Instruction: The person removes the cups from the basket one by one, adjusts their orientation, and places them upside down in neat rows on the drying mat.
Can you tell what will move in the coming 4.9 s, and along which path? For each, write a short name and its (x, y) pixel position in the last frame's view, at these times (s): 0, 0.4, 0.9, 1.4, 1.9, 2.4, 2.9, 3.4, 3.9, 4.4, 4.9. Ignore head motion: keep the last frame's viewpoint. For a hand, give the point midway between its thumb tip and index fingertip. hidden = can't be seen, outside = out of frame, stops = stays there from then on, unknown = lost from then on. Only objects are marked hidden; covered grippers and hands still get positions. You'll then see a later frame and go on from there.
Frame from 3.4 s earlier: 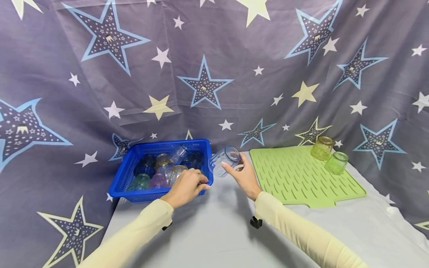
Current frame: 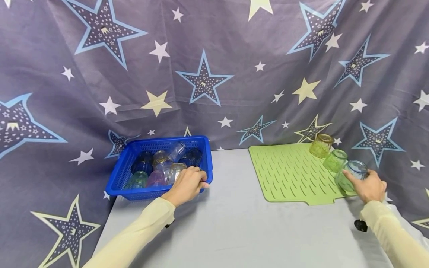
left hand: (203, 183) (203, 183) (203, 183) (203, 182) (203, 182) (202, 182) (191, 176) (179, 171) (170, 168) (158, 167) (141, 173)
right hand: (351, 170) (353, 173) (354, 175) (352, 174) (354, 167) (349, 158) (314, 160) (271, 166) (234, 177) (205, 181) (202, 181)

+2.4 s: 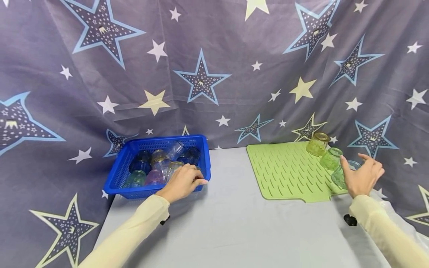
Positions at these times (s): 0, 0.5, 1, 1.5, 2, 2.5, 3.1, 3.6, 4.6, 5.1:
green glass cup: (136, 179) (136, 179) (136, 179) (136, 179) (136, 179) (136, 179) (139, 179) (135, 179) (149, 160) (163, 162)
left hand: (200, 181) (189, 174) (177, 170) (168, 167) (156, 166) (139, 172) (128, 177) (122, 173) (134, 160) (148, 164)
right hand: (344, 155) (311, 158) (268, 165) (232, 175) (203, 180) (200, 179) (201, 179) (201, 179) (201, 180) (203, 177)

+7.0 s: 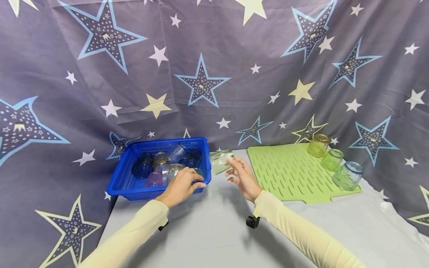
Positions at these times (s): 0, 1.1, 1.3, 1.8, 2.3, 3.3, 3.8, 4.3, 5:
green glass cup: (221, 161) (254, 153) (261, 153) (271, 151) (281, 150) (295, 149) (299, 148) stops
right hand: (223, 159) (254, 149) (261, 147) (272, 144) (281, 143) (295, 143) (300, 141) (299, 142) (297, 144)

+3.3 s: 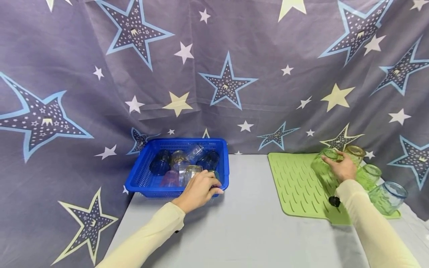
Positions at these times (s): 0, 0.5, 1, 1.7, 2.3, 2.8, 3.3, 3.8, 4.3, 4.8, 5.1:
left hand: (217, 189) (217, 188) (217, 188) (217, 189) (218, 188) (217, 188) (216, 188) (215, 187) (213, 187) (212, 187) (209, 184)
right hand: (324, 153) (330, 151) (329, 152) (326, 154) (320, 170) (319, 167) unknown

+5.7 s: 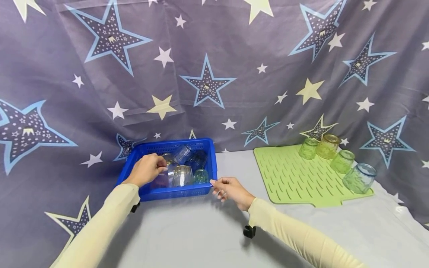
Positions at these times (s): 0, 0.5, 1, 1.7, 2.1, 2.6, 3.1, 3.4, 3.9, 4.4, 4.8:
dark gray glass cup: (150, 166) (151, 165) (150, 166) (151, 166) (150, 166) (150, 166) (149, 165) (146, 164) (144, 159) (152, 154) (169, 155)
left hand: (162, 167) (146, 165) (140, 164) (145, 164) (150, 162) (145, 161) (140, 155) (133, 157) (130, 154) (138, 157) (155, 163)

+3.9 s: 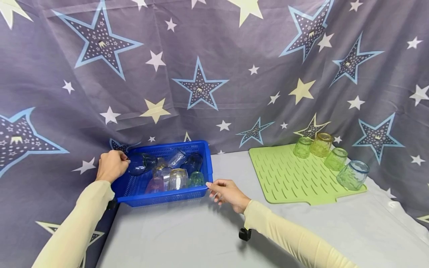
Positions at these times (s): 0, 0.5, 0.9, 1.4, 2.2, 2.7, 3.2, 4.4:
dark gray glass cup: (139, 163) (146, 158) (163, 158) (181, 166) (193, 169) (201, 166) (214, 164) (256, 161)
left hand: (124, 159) (132, 161) (150, 167) (165, 175) (178, 178) (194, 186) (199, 187) (202, 186)
right hand: (203, 187) (202, 187) (205, 186) (197, 173) (196, 161) (208, 158) (216, 156) (253, 153)

